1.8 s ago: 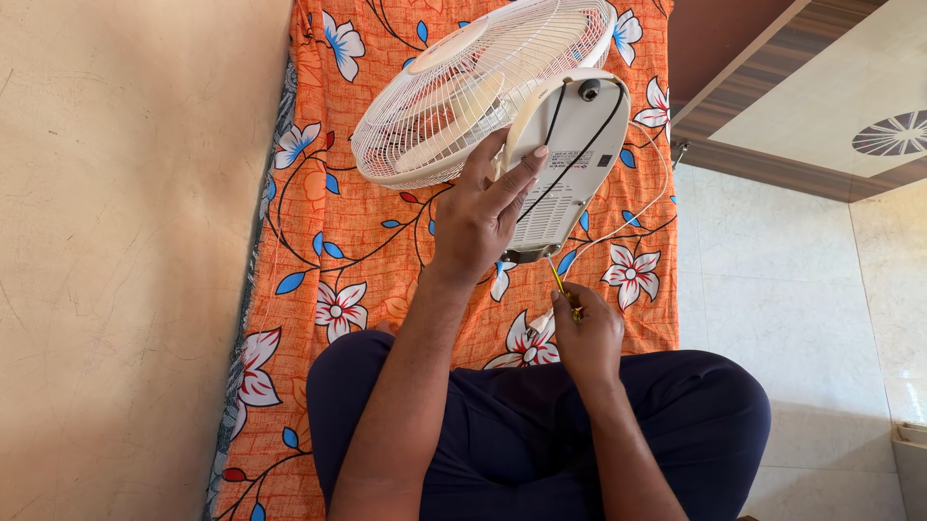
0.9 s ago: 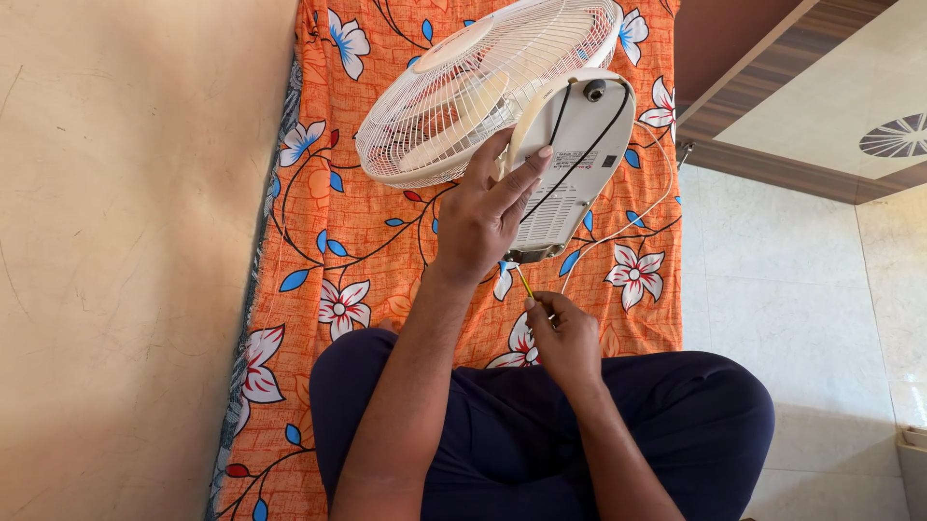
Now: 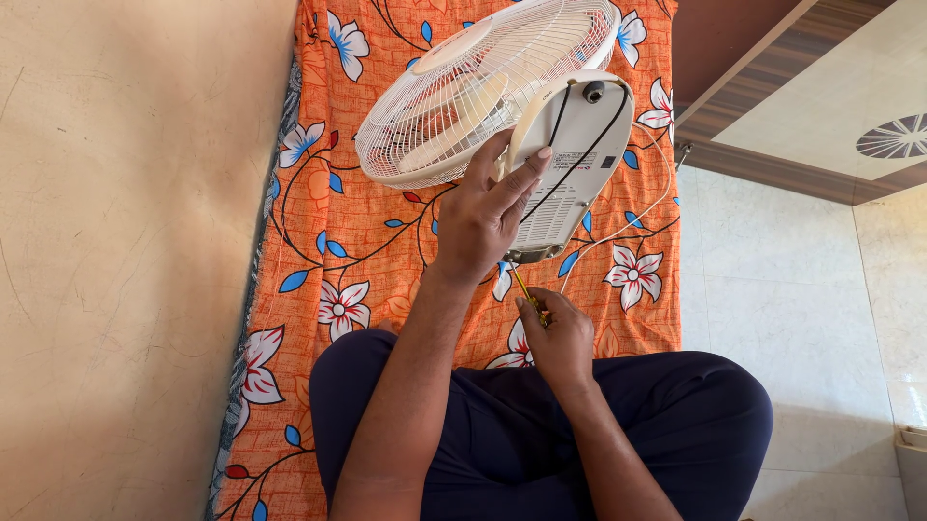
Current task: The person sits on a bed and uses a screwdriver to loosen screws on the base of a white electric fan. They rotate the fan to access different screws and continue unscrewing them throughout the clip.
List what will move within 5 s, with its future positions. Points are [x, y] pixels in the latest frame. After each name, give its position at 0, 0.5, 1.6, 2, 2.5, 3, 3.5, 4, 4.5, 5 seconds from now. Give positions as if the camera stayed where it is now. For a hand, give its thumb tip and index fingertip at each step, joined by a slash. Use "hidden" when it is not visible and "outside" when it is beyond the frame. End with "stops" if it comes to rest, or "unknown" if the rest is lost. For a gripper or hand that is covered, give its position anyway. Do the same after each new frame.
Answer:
yellow screwdriver: [527, 295] [526, 296] [523, 292] [524, 292] [523, 292] [525, 294] [566, 289] [573, 285] stops
right hand: [520, 300]/[532, 291] [524, 302]/[523, 290] [523, 296]/[521, 285] [525, 296]/[519, 287] [524, 294]/[516, 287] [518, 296]/[526, 284] [563, 294]/[568, 285] [576, 290]/[571, 285] stops

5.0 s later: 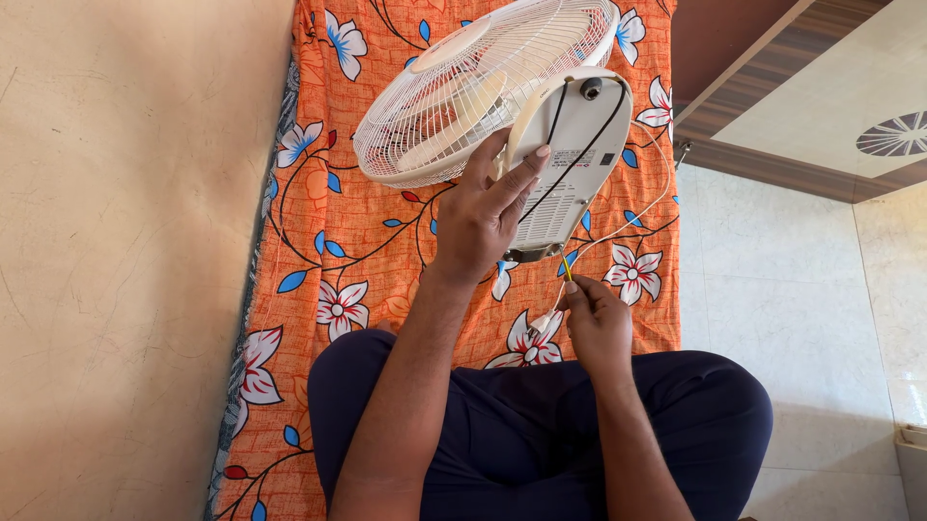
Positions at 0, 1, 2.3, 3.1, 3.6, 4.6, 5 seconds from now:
yellow screwdriver: [571, 282] [567, 291] [564, 289] [565, 288] [553, 295] [526, 293] [528, 292]
right hand: [571, 286]/[567, 281] [564, 293]/[569, 289] [569, 291]/[561, 292] [561, 291]/[567, 285] [549, 295]/[555, 288] [523, 294]/[524, 294] [524, 296]/[532, 288]

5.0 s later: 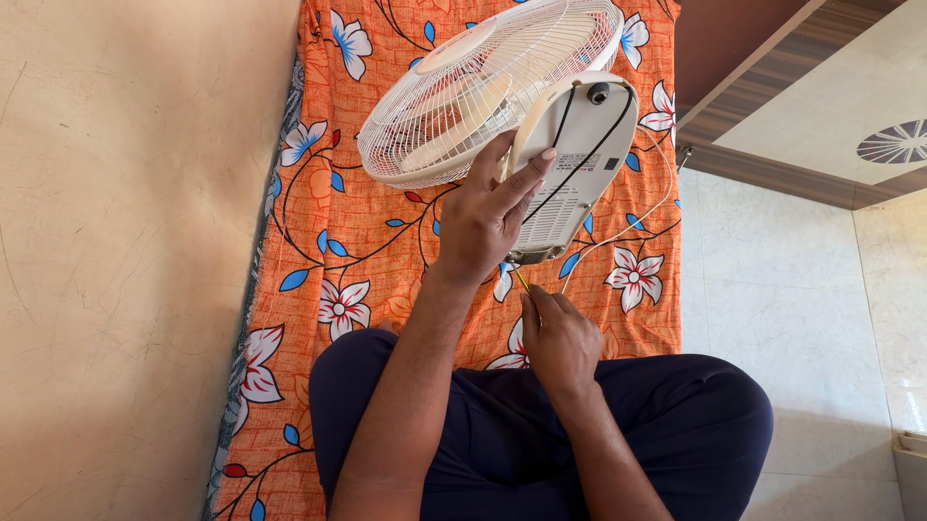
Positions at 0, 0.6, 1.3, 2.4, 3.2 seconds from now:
yellow screwdriver: [529, 292] [528, 290] [530, 289] [582, 289] [605, 257]
right hand: [525, 297]/[533, 289] [524, 290]/[532, 282] [521, 291]/[531, 283] [573, 295]/[582, 279] [608, 266]/[608, 254]

